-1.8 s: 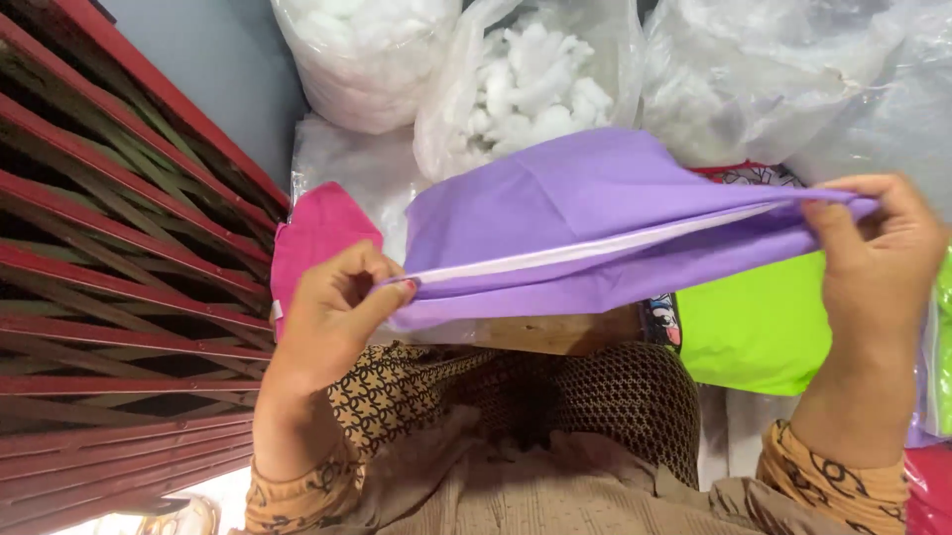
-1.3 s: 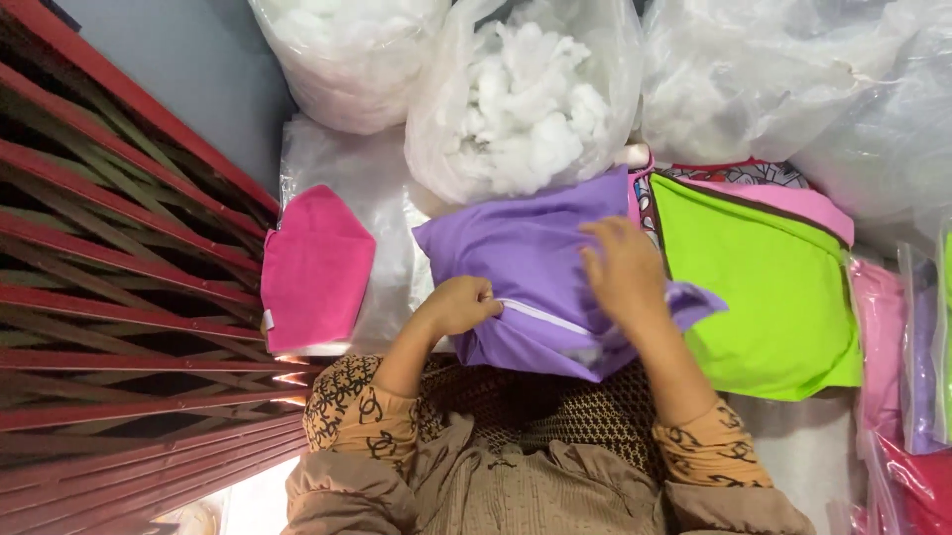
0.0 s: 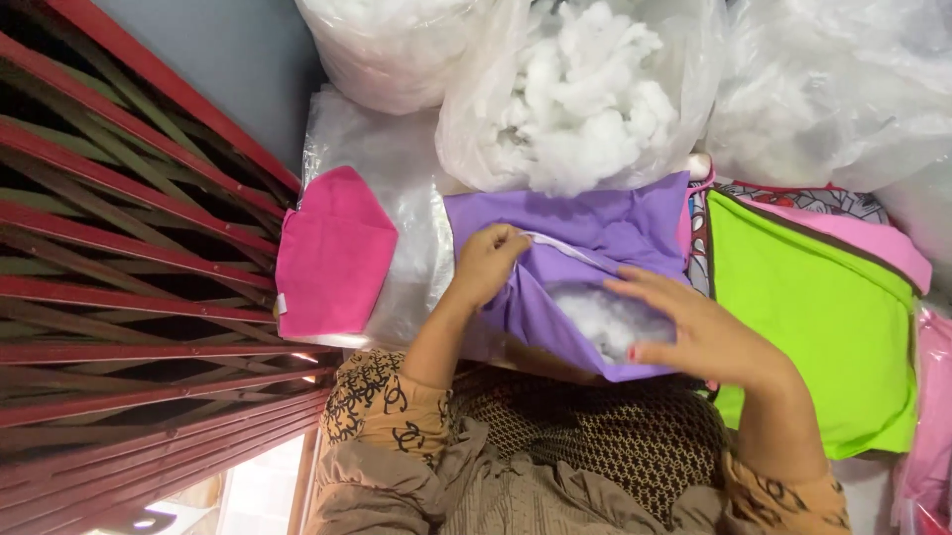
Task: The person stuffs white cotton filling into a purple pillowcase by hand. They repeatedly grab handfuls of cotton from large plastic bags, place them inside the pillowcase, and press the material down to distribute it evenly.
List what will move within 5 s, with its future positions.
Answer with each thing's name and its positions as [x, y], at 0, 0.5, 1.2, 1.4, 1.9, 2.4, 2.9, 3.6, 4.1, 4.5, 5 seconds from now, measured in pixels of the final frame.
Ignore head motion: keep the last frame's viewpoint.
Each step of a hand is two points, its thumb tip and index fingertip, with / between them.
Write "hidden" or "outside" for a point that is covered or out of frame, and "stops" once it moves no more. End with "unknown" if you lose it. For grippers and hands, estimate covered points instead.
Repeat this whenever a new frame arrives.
purple pillowcase: [580, 275] [595, 267] [596, 365] [648, 334] [612, 301] [665, 220] [621, 313] [620, 274] [661, 287] [653, 308] [571, 306]
left hand: [528, 240]/[513, 256] [466, 221]/[444, 250] [411, 389]/[438, 308] [508, 366]/[507, 297] [506, 288]/[506, 261] [479, 255]/[482, 260] [426, 288]/[439, 272] [402, 209]/[422, 159] [365, 255]/[383, 170] [356, 343]/[376, 298] [505, 430]/[515, 413]
right hand: [620, 346]/[604, 281] [776, 299]/[771, 285] [932, 203]/[937, 233] [910, 208]/[907, 219] [790, 279]/[788, 268] [921, 242]/[912, 242] [856, 299]/[857, 285] [892, 278]/[879, 198] outside outside/[943, 265] [748, 315]/[726, 323]

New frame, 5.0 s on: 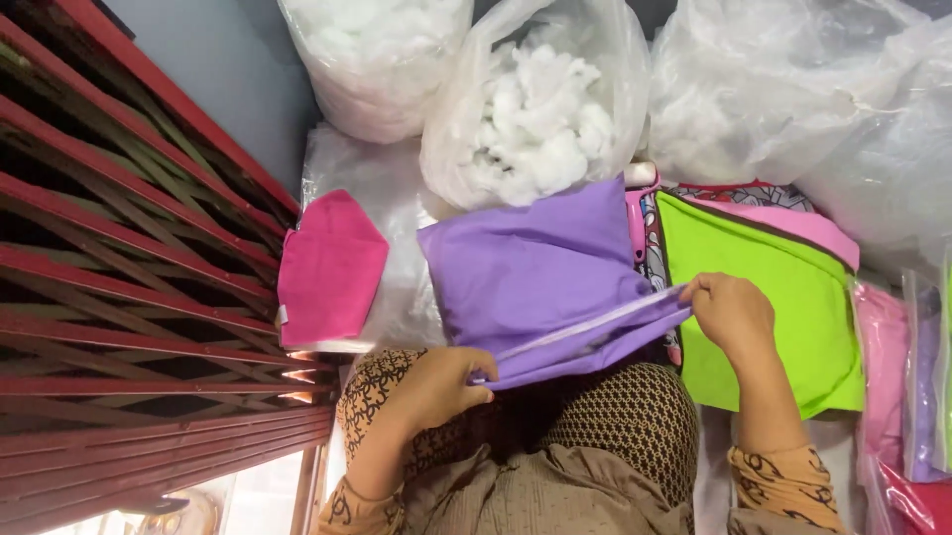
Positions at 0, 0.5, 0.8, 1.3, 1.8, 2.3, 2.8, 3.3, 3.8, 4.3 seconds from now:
purple pillowcase: [543, 285] [535, 267] [532, 267] [596, 236] [586, 223] [579, 252] [553, 230] [578, 225] [586, 235] [580, 249]
left hand: [490, 389]/[499, 375] [507, 319]/[509, 312] [494, 321]/[497, 315] [427, 210]/[422, 203] [451, 207]/[425, 211] [422, 239]/[430, 236] [435, 217]/[439, 183] [436, 216]/[441, 179] [495, 234]/[470, 170] [446, 216]/[453, 215]
right hand: [697, 286]/[681, 296] [527, 280]/[523, 262] [606, 325]/[596, 281] [781, 170]/[778, 161] [766, 200]/[741, 153] [719, 254]/[753, 163] [666, 227]/[703, 164] [721, 225]/[705, 189] [697, 218]/[686, 227] [655, 250]/[680, 216]

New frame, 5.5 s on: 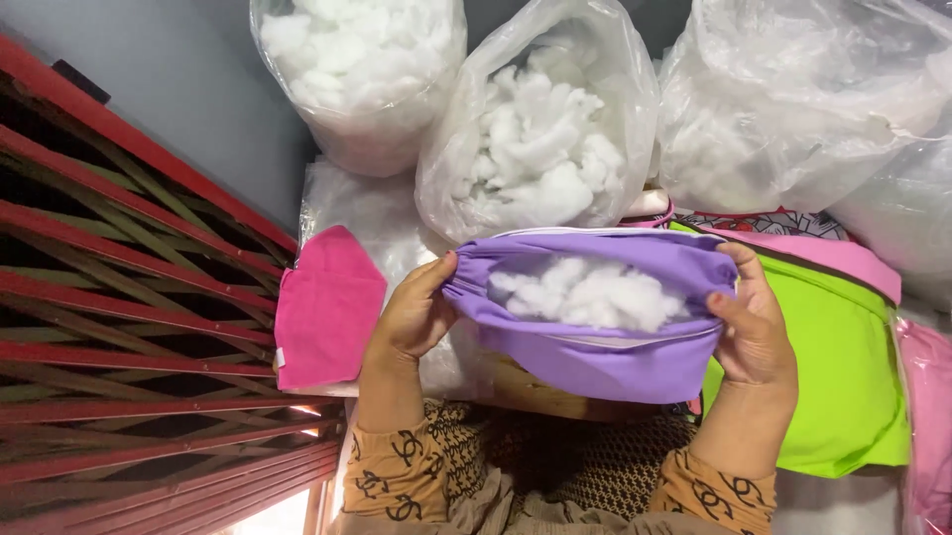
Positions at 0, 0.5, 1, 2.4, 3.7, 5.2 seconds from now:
purple pillowcase: [591, 312] [568, 304] [561, 318] [553, 297] [549, 296] [533, 327]
left hand: [455, 257]/[477, 259] [441, 261]/[461, 273] [440, 261]/[443, 279] [445, 257]/[450, 269] [438, 278]/[436, 298] [516, 315]/[508, 280]
right hand: [718, 291]/[722, 251] [684, 263]/[688, 258] [686, 257]/[685, 254] [653, 244]/[682, 200] [641, 309]/[680, 234] [531, 310]/[548, 275]

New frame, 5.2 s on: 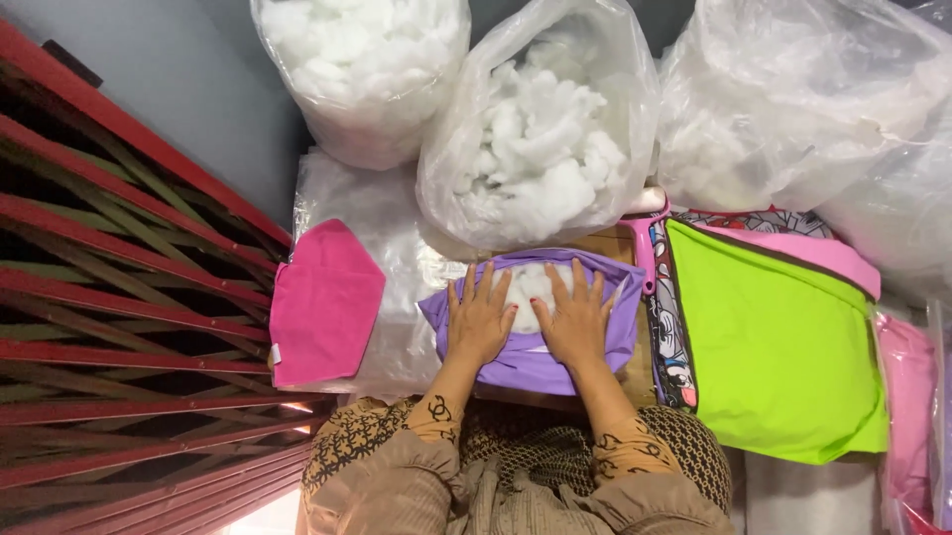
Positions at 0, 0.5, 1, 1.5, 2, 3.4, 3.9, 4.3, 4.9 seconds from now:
purple pillowcase: [533, 320] [550, 337] [529, 307] [538, 305] [529, 309] [536, 310] [529, 301] [537, 308] [535, 308]
left hand: [516, 308]/[508, 273] [535, 322]/[525, 281] [520, 293]/[501, 252] [527, 289]/[529, 252] [513, 337]/[497, 285] [531, 291]/[525, 260] [507, 291]/[499, 259] [528, 307]/[520, 261] [532, 293]/[520, 253]
right hand: [531, 303]/[548, 268] [544, 301]/[552, 268] [533, 277]/[541, 244] [543, 281]/[554, 238] [546, 319]/[549, 282] [543, 273]/[540, 248] [531, 275]/[533, 250] [540, 274]/[537, 241] [536, 282]/[535, 247]

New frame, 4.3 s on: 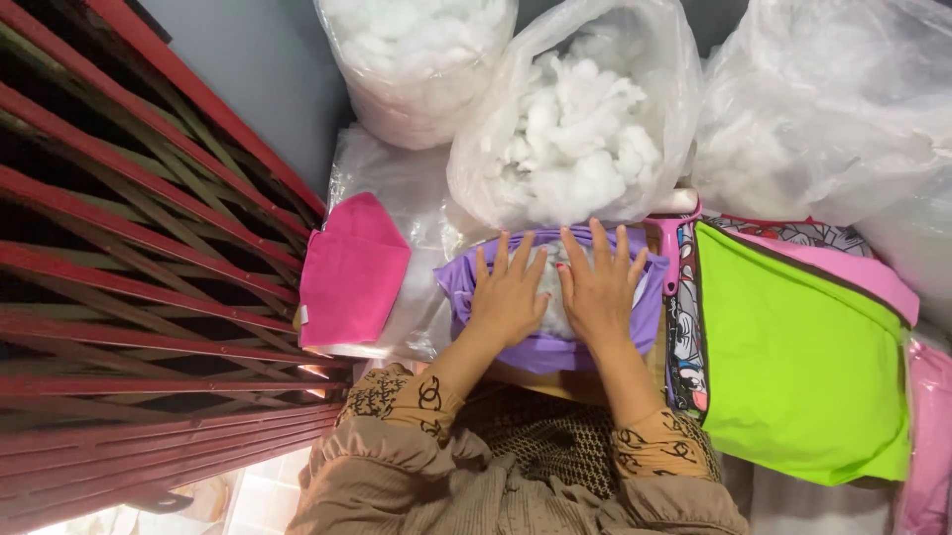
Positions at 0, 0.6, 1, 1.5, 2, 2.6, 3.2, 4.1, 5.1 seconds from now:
handful of white cotton filling: hidden hidden [586, 99] [586, 99] [588, 84] [555, 234] [542, 245] [534, 276] [537, 272]
left hand: [545, 295]/[542, 250] [550, 283]/[542, 242] [553, 222]/[556, 177] [531, 176]/[537, 146] [566, 113]/[561, 72] [554, 227]/[546, 190] [521, 251]/[537, 207] [506, 281]/[514, 259] [489, 265]/[497, 208]
right hand: [560, 264]/[560, 231] [555, 272]/[558, 238] [578, 214]/[578, 170] [588, 140]/[607, 83] [601, 102]/[601, 89] [562, 276]/[552, 256] [621, 248]/[623, 234] [563, 286]/[557, 256] [613, 267]/[596, 243]

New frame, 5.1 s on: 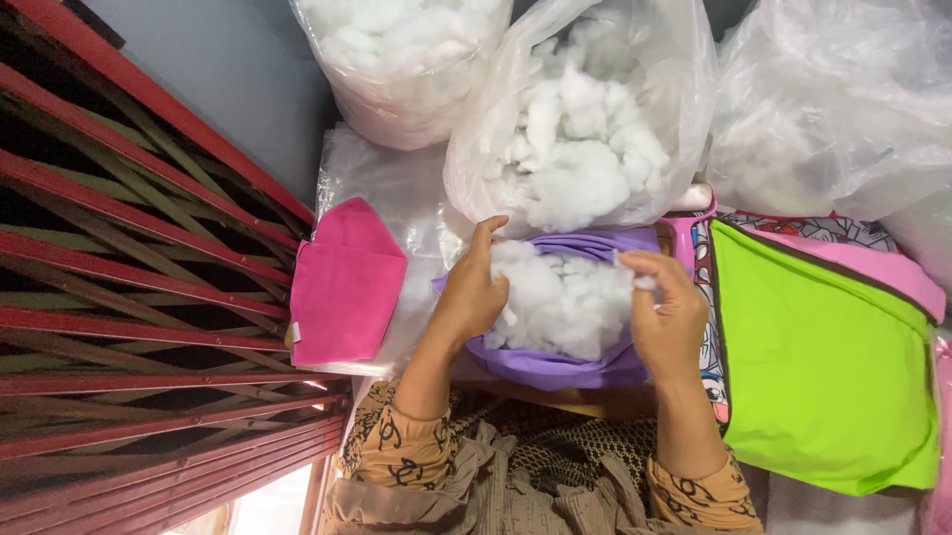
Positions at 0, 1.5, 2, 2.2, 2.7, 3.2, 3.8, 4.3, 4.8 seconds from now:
handful of white cotton filling: [553, 291] [572, 278] [609, 281] [592, 290] [613, 295] [549, 300] [609, 287] [603, 287] [627, 268]
left hand: [500, 285]/[508, 222] [533, 273]/[532, 250] [514, 271]/[519, 238] [560, 286]/[550, 243] [513, 262]/[516, 250] [532, 303]/[532, 303] [539, 298]/[555, 257] [587, 325]/[578, 236] [587, 303]/[584, 240]
right hand: [636, 282]/[616, 258] [599, 290]/[620, 236] [658, 280]/[679, 240] [619, 297]/[626, 243] [667, 273]/[690, 236] [573, 303]/[554, 285] [667, 255]/[662, 231] [633, 257]/[637, 242] [603, 266]/[622, 243]

